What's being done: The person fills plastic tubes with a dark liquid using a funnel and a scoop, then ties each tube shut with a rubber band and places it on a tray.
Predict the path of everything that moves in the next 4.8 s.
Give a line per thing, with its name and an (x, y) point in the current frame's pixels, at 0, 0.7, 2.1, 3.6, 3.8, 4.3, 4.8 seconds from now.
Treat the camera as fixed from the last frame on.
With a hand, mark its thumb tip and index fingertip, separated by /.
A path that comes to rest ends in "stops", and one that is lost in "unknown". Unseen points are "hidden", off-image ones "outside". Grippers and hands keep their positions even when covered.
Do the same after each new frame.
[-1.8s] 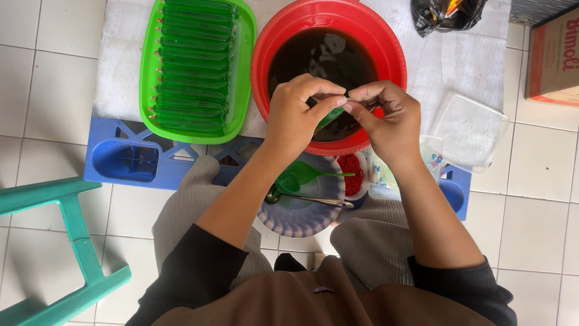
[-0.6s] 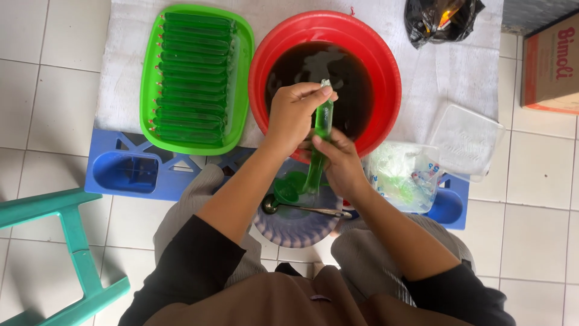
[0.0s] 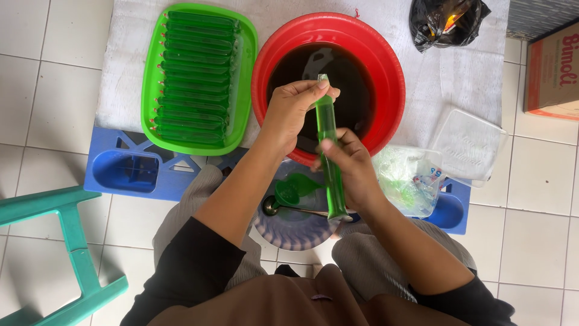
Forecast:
filled green plastic tube: (329, 149) (326, 146) (323, 145) (309, 143) (311, 145) (322, 172) (318, 168)
red rubber band: hidden hidden hidden hidden (365, 187) (365, 123) (346, 112)
left hand: (333, 83)/(336, 85) (321, 74)/(326, 80) (305, 86)/(315, 93) (313, 85)/(326, 93) (319, 87)/(332, 96) (356, 125)/(361, 132) (336, 110)/(343, 117)
right hand: (324, 143)/(322, 135) (329, 136)/(310, 140) (326, 143)/(327, 139) (357, 195)/(355, 193) (365, 184)/(366, 184) (375, 121)/(372, 117) (353, 120)/(347, 116)

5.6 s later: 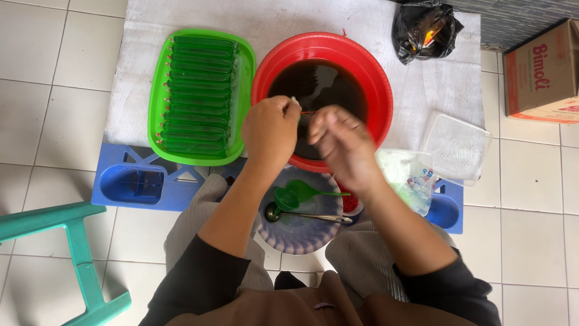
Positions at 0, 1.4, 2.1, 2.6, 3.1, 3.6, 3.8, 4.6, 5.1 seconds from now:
filled green plastic tube: hidden (312, 134) (318, 134) (323, 147) (300, 133) (323, 147) (315, 143) (319, 132) (298, 129)
red rubber band: (308, 112) (322, 127) (324, 112) (332, 119) (312, 98) (336, 118) (342, 116) (328, 120) (337, 116)
left hand: (298, 104)/(300, 113) (311, 110)/(318, 119) (315, 108)/(321, 115) (329, 116)/(333, 124) (307, 102)/(314, 110) (328, 119)/(331, 125) (326, 117)/(328, 122) (321, 111)/(324, 117) (301, 96)/(307, 99)
right hand: (330, 117)/(318, 121) (308, 131)/(317, 123) (332, 118)/(328, 110) (335, 111)/(333, 118) (344, 115)/(346, 119) (345, 115)/(346, 116) (356, 111)/(354, 114) (335, 126)/(337, 122) (318, 139)/(302, 139)

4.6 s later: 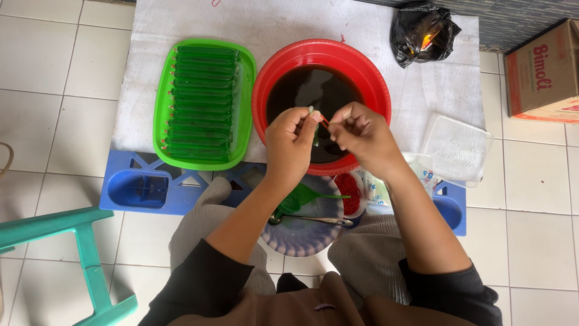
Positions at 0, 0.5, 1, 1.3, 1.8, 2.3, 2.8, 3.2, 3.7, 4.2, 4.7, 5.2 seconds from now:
filled green plastic tube: (316, 134) (297, 132) (351, 176) (367, 66) (398, 150) (375, 101) (348, 45) (338, 63) (310, 152) (300, 160) (304, 165) hidden
red rubber band: (325, 122) (332, 118) (341, 113) (340, 113) (338, 114) (337, 116) (331, 117) (327, 118) (322, 120) (301, 134) hidden hidden
left hand: (317, 114)/(321, 119) (299, 99)/(304, 103) (311, 118)/(319, 127) (337, 131)/(340, 141) (328, 130)/(331, 143) (334, 109)/(334, 122) (348, 109)/(352, 121) (337, 105)/(341, 117) (311, 114)/(317, 119) (300, 119)/(300, 129) (302, 128)/(304, 134) (308, 127)/(316, 132)
right hand: (331, 128)/(334, 124) (315, 141)/(300, 141) (377, 108)/(373, 123) (333, 130)/(332, 136) (341, 119)/(342, 122) (350, 118)/(351, 124) (334, 130)/(339, 135) (333, 136)/(330, 145) (338, 123)/(334, 130) (301, 135)/(301, 134) (307, 134)/(302, 143) (315, 156)/(322, 154)

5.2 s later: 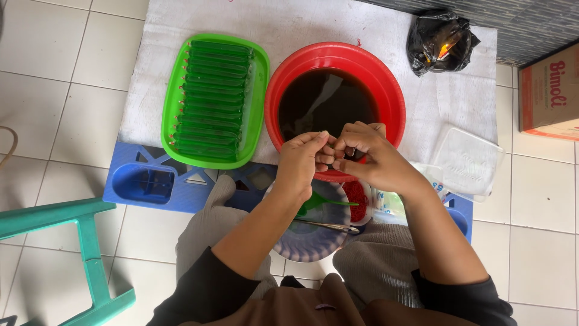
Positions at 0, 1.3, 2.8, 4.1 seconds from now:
filled green plastic tube: hidden (328, 157) (345, 138) (343, 141)
left hand: (326, 133)/(333, 138) (329, 124)/(334, 130) (339, 130)/(337, 139) (357, 137)/(350, 124)
right hand: (334, 164)/(341, 163) (333, 152)/(330, 145) (347, 135)/(347, 135) (350, 127)/(353, 127)

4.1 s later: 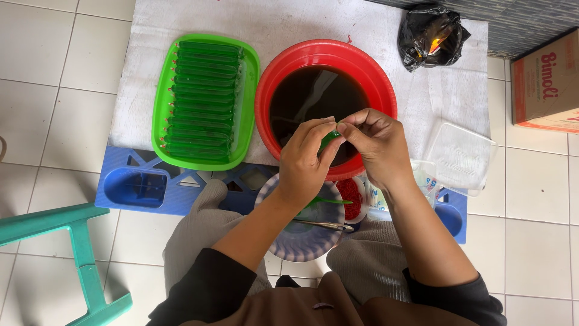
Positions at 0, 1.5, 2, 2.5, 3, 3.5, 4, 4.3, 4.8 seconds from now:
filled green plastic tube: (328, 140) (307, 120) (198, 101) (205, 96) (203, 96) (206, 109) stops
red rubber band: hidden (270, 84) (159, 95) (172, 93) (171, 99) hidden hidden hidden hidden
left hand: (343, 136)/(336, 123) (314, 116)/(313, 119) (191, 113)/(203, 115) (204, 97)/(202, 111) (210, 102)/(197, 111) (223, 84)/(206, 84) (354, 135)/(344, 128) (356, 181)/(347, 172) (351, 163)/(345, 158)
right hand: (338, 126)/(341, 126) (322, 147)/(323, 120) (345, 126)/(342, 110) (349, 128)/(346, 116) (347, 125)/(345, 115) (376, 104)/(377, 100) (414, 161)/(415, 159) (405, 199)/(412, 198) (401, 216)/(404, 214)

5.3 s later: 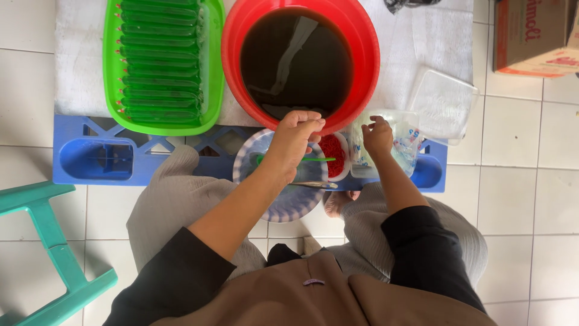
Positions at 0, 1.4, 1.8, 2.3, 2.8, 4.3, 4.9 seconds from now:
empty clear plastic tube: hidden (322, 104) (279, 82) (278, 82) (290, 76) (292, 76) (296, 81)
green plastic funnel: (260, 160) (260, 160) (260, 160) (280, 166) (356, 41) (335, 53) (329, 55)
left hand: (324, 121)/(319, 117) (327, 112)/(321, 102) (279, 81)/(279, 76) (277, 79)/(277, 74) (292, 84)/(288, 81) (295, 79)/(291, 74) (305, 85)/(301, 67)
right hand: (365, 127)/(371, 122) (325, 113)/(329, 101) (292, 164)/(288, 162) (289, 168)/(288, 172) (379, 62)/(387, 62) (343, 85)/(354, 94) (340, 89)/(350, 93)

